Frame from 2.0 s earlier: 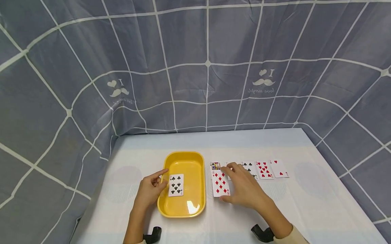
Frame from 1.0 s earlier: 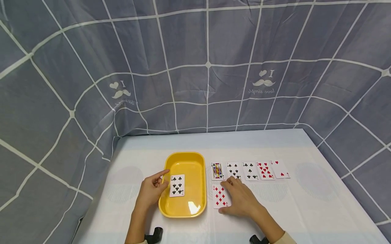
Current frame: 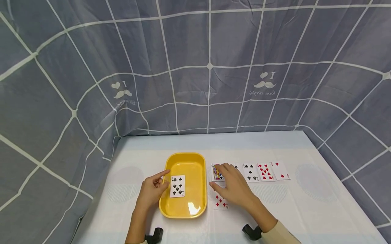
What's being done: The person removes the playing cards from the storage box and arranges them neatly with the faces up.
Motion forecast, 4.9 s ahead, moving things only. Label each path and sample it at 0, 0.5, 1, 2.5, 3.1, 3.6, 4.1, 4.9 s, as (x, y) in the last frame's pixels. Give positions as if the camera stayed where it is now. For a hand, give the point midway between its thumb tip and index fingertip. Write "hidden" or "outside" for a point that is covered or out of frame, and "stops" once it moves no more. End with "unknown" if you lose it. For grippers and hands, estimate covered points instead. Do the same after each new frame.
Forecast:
seven of clubs card: (178, 186) (178, 186) (178, 187) (188, 182) (221, 181) (236, 192) (240, 198) (241, 199)
right hand: (210, 176) (192, 174) (178, 181) (190, 182) (223, 183) (239, 194) (242, 199) (240, 193)

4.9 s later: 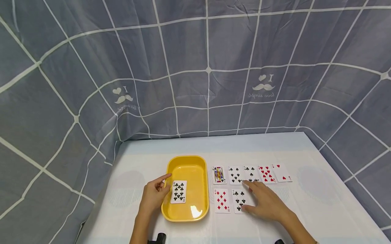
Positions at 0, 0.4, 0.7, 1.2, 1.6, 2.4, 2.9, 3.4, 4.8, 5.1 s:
ten of clubs card: (178, 192) (178, 192) (178, 192) (179, 192) (178, 194) (187, 184) (215, 178) (245, 182) (258, 199) (258, 199)
right hand: (241, 195) (224, 183) (197, 173) (177, 189) (178, 197) (186, 184) (216, 179) (247, 183) (260, 201) (259, 199)

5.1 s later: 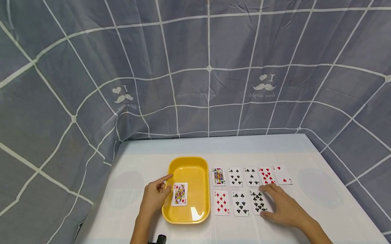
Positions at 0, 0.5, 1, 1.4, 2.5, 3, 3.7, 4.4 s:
queen of diamonds card: (180, 194) (180, 194) (180, 194) (180, 194) (180, 195) (183, 191) (217, 174) (260, 184)
right hand: (260, 202) (247, 190) (210, 178) (184, 188) (183, 197) (186, 191) (219, 175) (264, 185)

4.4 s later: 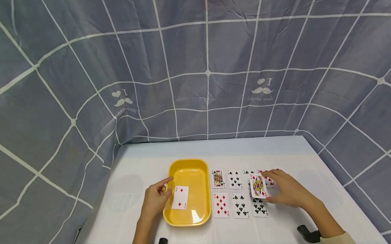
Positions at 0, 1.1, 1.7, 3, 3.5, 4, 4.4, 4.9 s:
queen of diamonds card: (258, 186) (276, 202) (276, 205) stops
two of diamonds card: (180, 197) (180, 197) (180, 197) (180, 199) (180, 201) (182, 202) (186, 198) (190, 189)
right hand: (263, 187) (279, 202) (262, 190) (180, 199) (180, 202) (182, 203) (185, 199) (189, 189)

